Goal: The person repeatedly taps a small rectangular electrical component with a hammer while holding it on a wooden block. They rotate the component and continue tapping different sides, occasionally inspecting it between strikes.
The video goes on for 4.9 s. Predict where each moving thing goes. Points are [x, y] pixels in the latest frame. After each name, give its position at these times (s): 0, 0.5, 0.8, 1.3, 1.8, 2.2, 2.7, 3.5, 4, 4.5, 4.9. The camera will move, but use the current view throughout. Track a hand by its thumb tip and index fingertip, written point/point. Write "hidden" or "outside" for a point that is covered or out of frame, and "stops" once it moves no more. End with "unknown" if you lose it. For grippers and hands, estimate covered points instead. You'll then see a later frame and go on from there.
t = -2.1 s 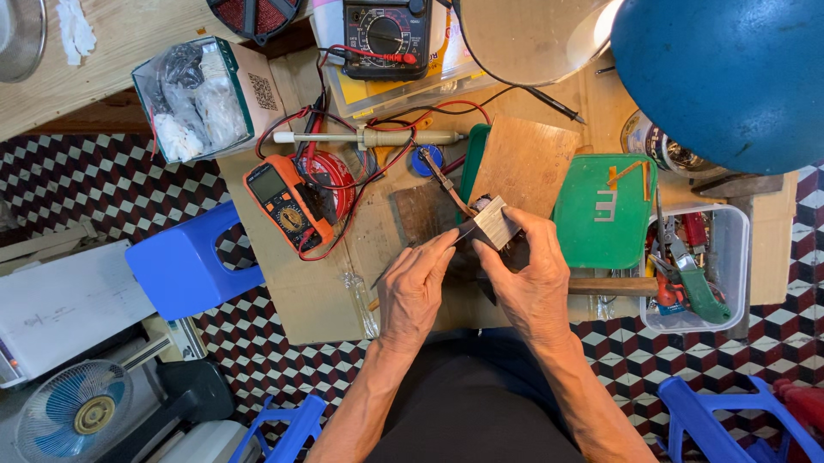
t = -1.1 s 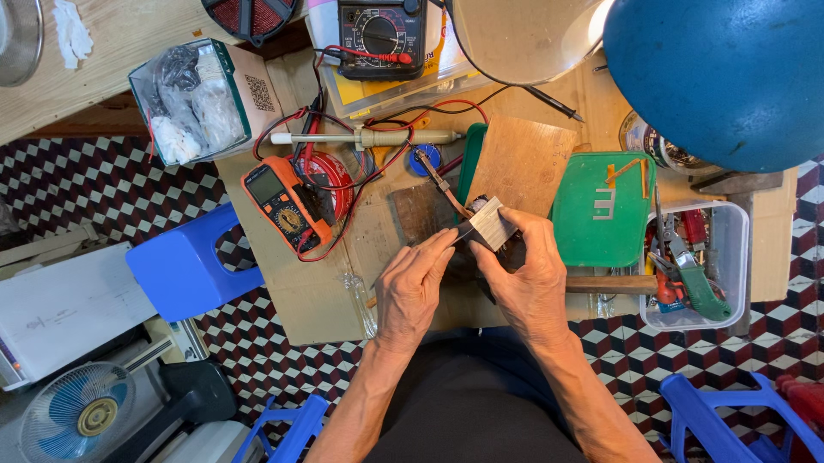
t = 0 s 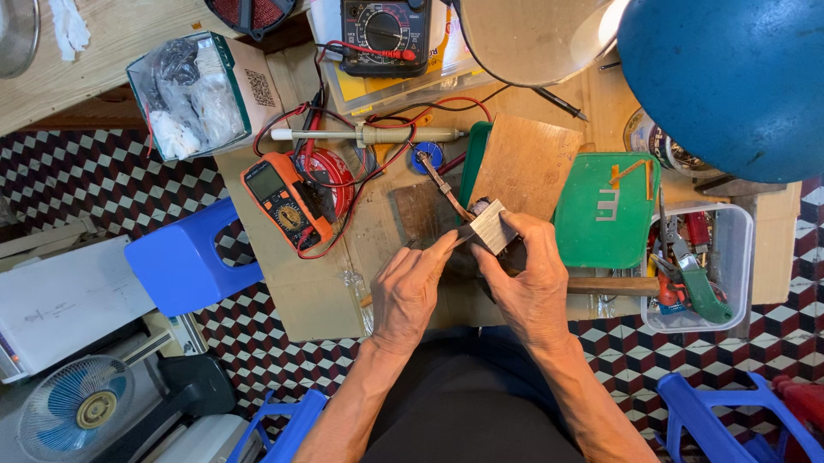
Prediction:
small metal transformer with wire leads: [493, 228] [495, 221] [503, 215] [517, 214] [513, 221] [513, 221] [513, 221] [513, 221] [483, 225] [520, 200] [528, 195]
thin knife with orange handle: [458, 238] [430, 260] [431, 259] [439, 272] [447, 251] [466, 219] [444, 223] [435, 215] [451, 272] [468, 213] [490, 209]
hammer with wooden handle: [579, 287] [579, 287] [579, 287] [579, 287] [586, 285] [575, 298] [627, 316] [659, 276] stops
left hand: [447, 257]/[450, 230] [457, 250]/[458, 226] [472, 234]/[469, 217] [475, 260]/[468, 252] [497, 227]/[498, 206] [467, 227]/[467, 213] [458, 227]/[457, 216] [454, 214]/[458, 218] [436, 227]/[455, 209] [463, 230]/[463, 219] [483, 228]/[487, 203]
right hand: [477, 251]/[505, 214] [482, 242]/[512, 207] [496, 229]/[520, 199] [538, 257]/[554, 227] [543, 301]/[542, 275] [541, 301]/[544, 292] [601, 330]/[613, 327] [542, 238]/[572, 206] [478, 243]/[503, 198] [506, 221]/[543, 178] [508, 216]/[548, 171]

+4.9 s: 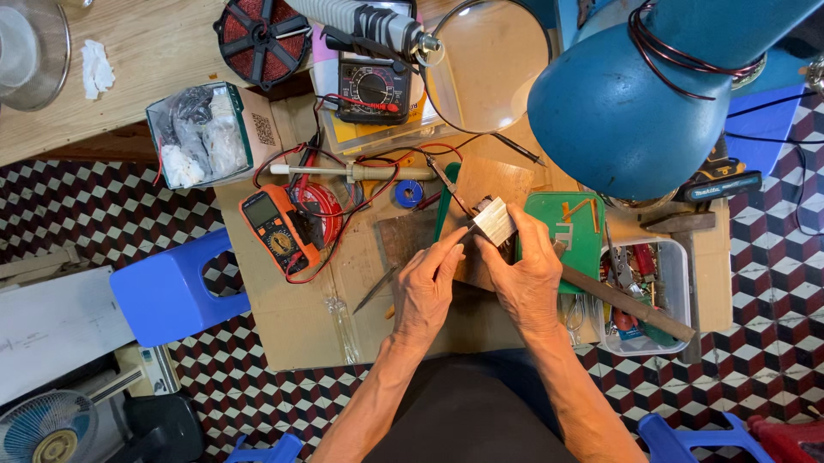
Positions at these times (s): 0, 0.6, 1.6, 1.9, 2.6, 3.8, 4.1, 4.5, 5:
thin knife with orange handle: [465, 234] [469, 229] [471, 229] [470, 229] [471, 230] [469, 233] [469, 234] [468, 233] [436, 264]

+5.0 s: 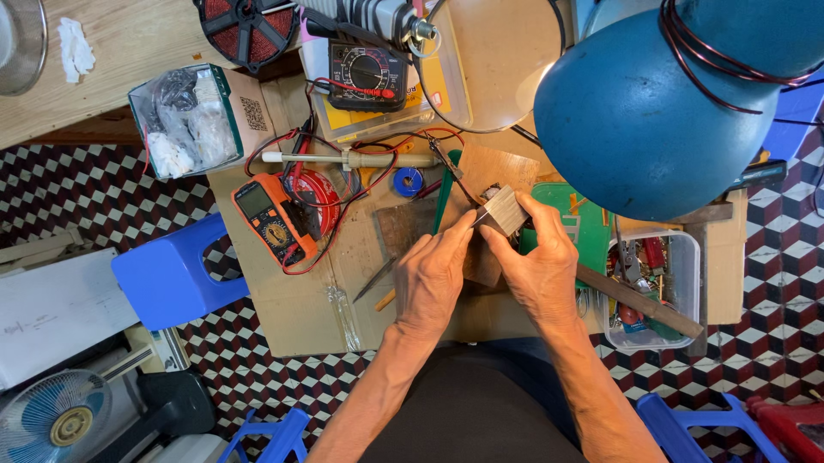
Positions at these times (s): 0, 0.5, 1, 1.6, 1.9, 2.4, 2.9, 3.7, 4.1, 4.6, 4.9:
thin knife with orange handle: [433, 261] [420, 257] [426, 256] [436, 245] [441, 247] [437, 242] [436, 240] [432, 239] stops
hammer with wooden handle: [623, 295] [623, 295] [623, 295] [626, 280] [625, 279] [620, 300] [614, 298] [610, 275] [594, 266] [583, 262] [613, 278]
left hand: [466, 237]/[468, 212] [464, 230]/[467, 204] [467, 229]/[472, 203] [487, 218]/[483, 214] [490, 221]/[485, 213] [489, 217]/[484, 210] [490, 221]/[489, 206] [487, 219]/[484, 208] [485, 220]/[480, 214] [479, 225]/[480, 210] [479, 227]/[483, 209]
right hand: [484, 231]/[518, 192] [480, 228]/[497, 204] [486, 221]/[499, 207] [575, 275]/[592, 248] [572, 275]/[587, 249] [593, 258]/[591, 252] [582, 247]/[574, 247] [565, 226]/[565, 192] [555, 227]/[563, 186] [547, 229]/[552, 192] [588, 265]/[597, 234]

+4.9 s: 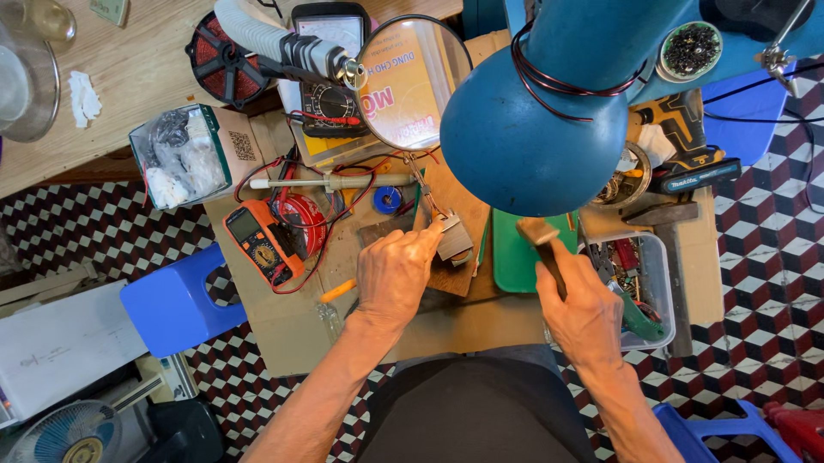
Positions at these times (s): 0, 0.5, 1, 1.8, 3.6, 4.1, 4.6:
small metal transformer with wire leads: [453, 239] [453, 239] [443, 238] [437, 248] [443, 203] [458, 224] [471, 222]
thin knife with orange handle: [389, 258] [388, 262] [401, 261] [409, 254] hidden [443, 209] [452, 216]
hammer with wooden handle: [565, 286] [612, 291] stops
left hand: [434, 242]/[437, 226] [435, 242]/[434, 223] [420, 249]/[419, 236] [409, 264]/[403, 249] unknown
right hand: [541, 274]/[548, 244] [507, 275]/[519, 256] [433, 259]/[456, 218] [421, 267]/[446, 226] [435, 223]/[459, 192] [457, 248]/[472, 209] [465, 246]/[476, 205]

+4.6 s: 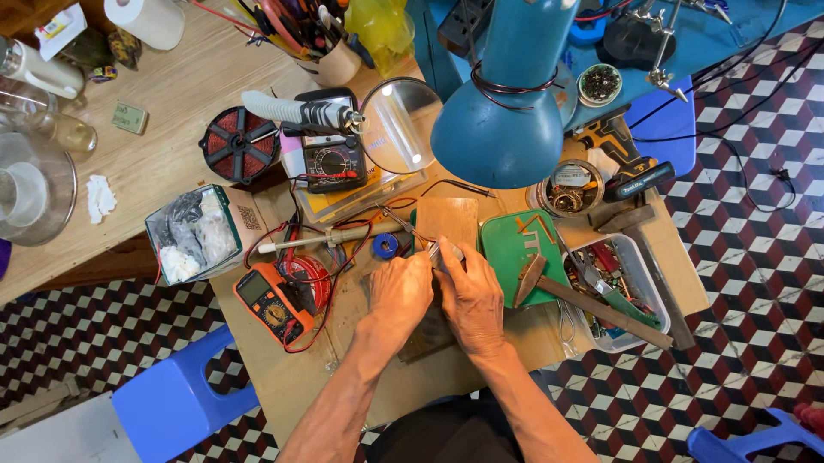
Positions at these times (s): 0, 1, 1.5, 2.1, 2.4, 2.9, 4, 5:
thin knife with orange handle: [426, 256] [396, 296] [400, 290] [401, 295] [397, 304] [415, 256] [400, 282] [416, 274]
hammer with wooden handle: [586, 304] [586, 304] [586, 304] [586, 304] [586, 304] [586, 304] [580, 291] [573, 280]
left hand: [423, 269]/[419, 275] [429, 254]/[427, 277] [428, 250]/[432, 269] [426, 254]/[430, 270] [420, 265]/[426, 270] [413, 267]/[413, 263] [422, 261]/[421, 246] [411, 283]/[410, 262]
right hand: [440, 277]/[443, 238] [443, 270]/[442, 232] [444, 264]/[443, 225] [442, 266]/[442, 226] [442, 264]/[442, 227] [442, 274]/[463, 233] [545, 291]/[553, 265] [430, 278]/[449, 242]

